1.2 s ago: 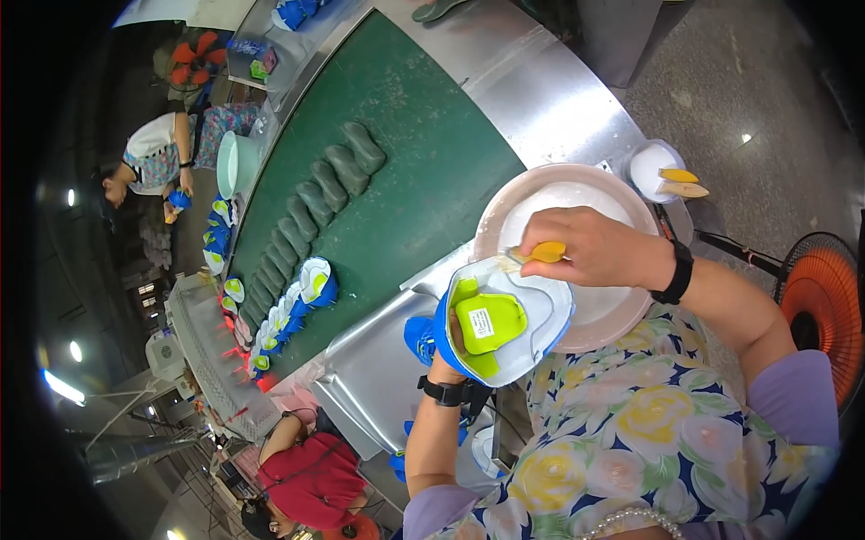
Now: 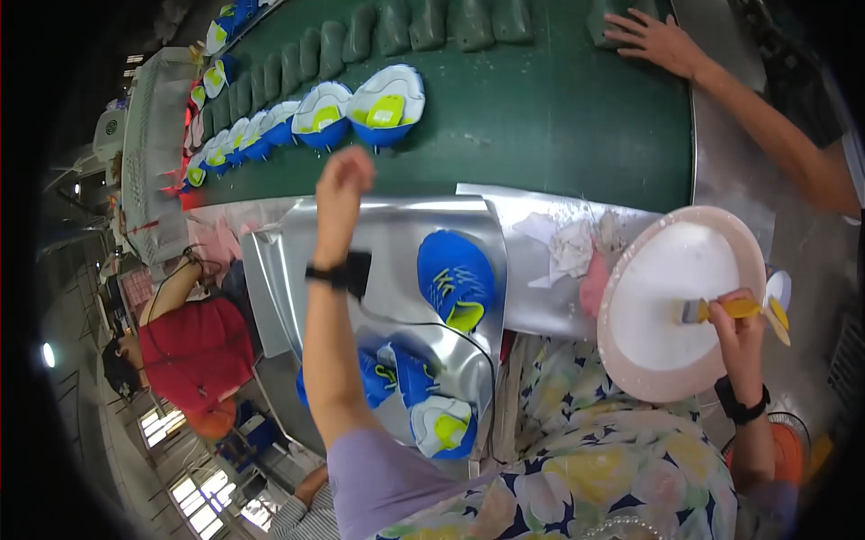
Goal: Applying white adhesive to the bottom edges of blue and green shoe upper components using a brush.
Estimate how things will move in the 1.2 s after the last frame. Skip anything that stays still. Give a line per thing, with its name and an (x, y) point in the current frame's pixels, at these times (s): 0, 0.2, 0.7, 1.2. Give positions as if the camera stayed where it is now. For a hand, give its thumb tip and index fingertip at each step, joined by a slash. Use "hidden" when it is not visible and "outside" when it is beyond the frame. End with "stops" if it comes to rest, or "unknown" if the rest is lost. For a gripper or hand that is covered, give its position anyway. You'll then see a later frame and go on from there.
yellow-handled brush: (719, 310) (641, 342) (744, 311) (703, 342)
blue and green shoe upper: (456, 279) (442, 301) (586, 345) (667, 326)
left hand: (327, 199)/(324, 183) (434, 322)/(444, 299) (542, 321)/(541, 272) (609, 318)/(610, 276)
right hand: (703, 309)/(709, 305) (646, 342)/(654, 332) (734, 325)/(740, 316) (707, 337)/(698, 337)

